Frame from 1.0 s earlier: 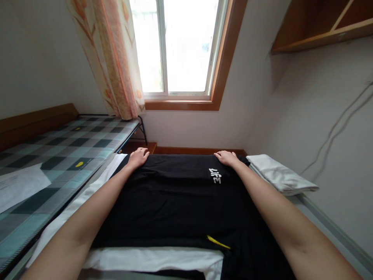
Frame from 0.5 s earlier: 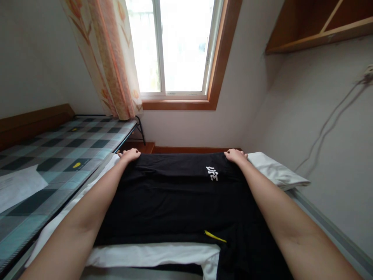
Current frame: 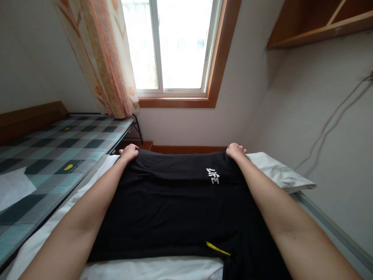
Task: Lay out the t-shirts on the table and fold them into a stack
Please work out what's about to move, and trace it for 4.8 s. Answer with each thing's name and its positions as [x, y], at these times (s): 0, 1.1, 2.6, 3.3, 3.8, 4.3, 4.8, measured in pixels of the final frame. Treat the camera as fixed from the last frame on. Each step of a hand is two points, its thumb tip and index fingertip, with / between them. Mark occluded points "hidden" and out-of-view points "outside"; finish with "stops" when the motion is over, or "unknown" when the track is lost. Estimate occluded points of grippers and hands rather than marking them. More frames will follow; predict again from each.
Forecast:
black t-shirt with white lettering and yellow stripe: [184, 196] [182, 194] [181, 194] [182, 194] [182, 195] [180, 187] [180, 196]
left hand: [138, 150]/[139, 149] [169, 173]/[168, 163] [103, 198]/[99, 202] [107, 197]/[99, 195] [107, 205]/[99, 198] [165, 223]/[166, 214] [226, 259]/[249, 260]
right hand: [228, 149]/[227, 149] [203, 165]/[204, 157] [275, 198]/[271, 193] [268, 197]/[274, 204] [264, 205]/[268, 184] [268, 196]/[266, 188] [267, 198]/[262, 188]

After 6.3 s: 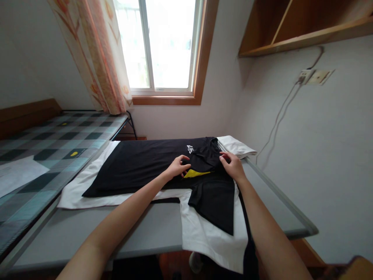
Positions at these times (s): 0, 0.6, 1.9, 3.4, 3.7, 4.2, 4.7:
left hand: [191, 166]/[190, 161] [193, 176]/[192, 171] [199, 178]/[196, 172] [195, 181]/[194, 179] [197, 184]/[197, 183] [199, 177]/[202, 171] [199, 179]/[201, 170]
right hand: [219, 157]/[219, 154] [220, 161]/[223, 166] [227, 164]/[229, 166] [203, 154]/[202, 155] [198, 156]/[197, 156] [223, 159]/[225, 165] [224, 163]/[229, 170]

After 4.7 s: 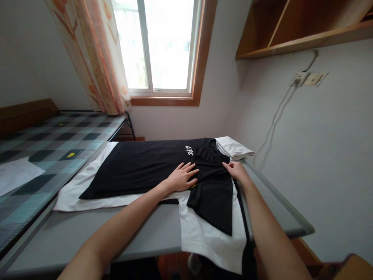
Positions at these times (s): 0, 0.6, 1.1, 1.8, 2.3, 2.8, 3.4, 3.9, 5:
left hand: [197, 180]/[200, 171] [195, 180]/[197, 170] [193, 179]/[195, 166] [192, 176]/[193, 168] [192, 174]/[191, 166] [189, 171]/[184, 173] [187, 170]/[185, 171] [186, 169]/[184, 171] [186, 169]/[187, 167]
right hand: [222, 163]/[228, 170] [223, 163]/[227, 169] [196, 171]/[195, 162] [207, 165]/[205, 160] [202, 166]/[203, 160] [202, 166]/[202, 159] [204, 164]/[203, 159] [222, 164]/[223, 165] [200, 159]/[200, 156]

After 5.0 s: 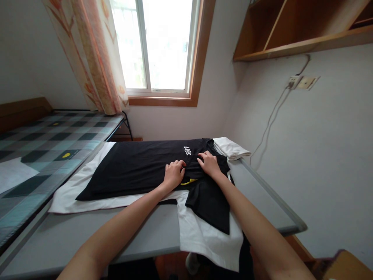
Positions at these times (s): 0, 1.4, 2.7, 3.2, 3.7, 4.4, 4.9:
left hand: [184, 169]/[185, 167] [194, 181]/[197, 181] [190, 176]/[194, 166] [185, 171]/[192, 170] [193, 177]/[199, 174] [194, 180]/[198, 172] [192, 182]/[194, 181]
right hand: [198, 159]/[198, 156] [220, 162]/[220, 162] [220, 163]/[222, 164] [221, 162]/[223, 165] [196, 167]/[199, 171] [218, 163]/[219, 162] [210, 162]/[212, 162]

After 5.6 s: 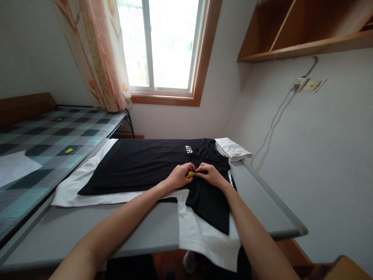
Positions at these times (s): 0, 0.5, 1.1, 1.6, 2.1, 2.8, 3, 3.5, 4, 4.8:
black t-shirt with white lettering and yellow stripe: [166, 159] [166, 158] [166, 157] [164, 158] [159, 167] [162, 158] stops
left hand: [191, 178]/[195, 172] [149, 177]/[156, 176] [104, 172]/[104, 170] [97, 173]/[97, 173] unknown
right hand: [195, 173]/[195, 174] [196, 170]/[196, 171] [197, 165]/[196, 166] [202, 169]/[198, 170] [196, 182]/[196, 184] [184, 156]/[187, 157] [187, 155]/[188, 157] [221, 154]/[221, 157] [217, 160]/[219, 162] [215, 158]/[217, 159]

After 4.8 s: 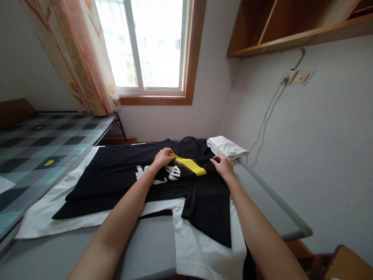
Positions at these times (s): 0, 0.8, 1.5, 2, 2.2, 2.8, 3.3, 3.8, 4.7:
left hand: [175, 157]/[174, 156] [174, 157]/[174, 156] [173, 157]/[172, 155] [188, 166]/[190, 158] [188, 165]/[190, 158] [184, 163]/[184, 158] [120, 164]/[119, 163] [111, 161]/[110, 163] [100, 162]/[95, 163]
right hand: [211, 159]/[213, 160] [204, 158]/[203, 158] [214, 160]/[212, 159] [214, 159]/[211, 159] [213, 158]/[211, 157] [194, 168]/[193, 160] [179, 155]/[178, 155] [170, 151]/[171, 154] [168, 153]/[171, 155]

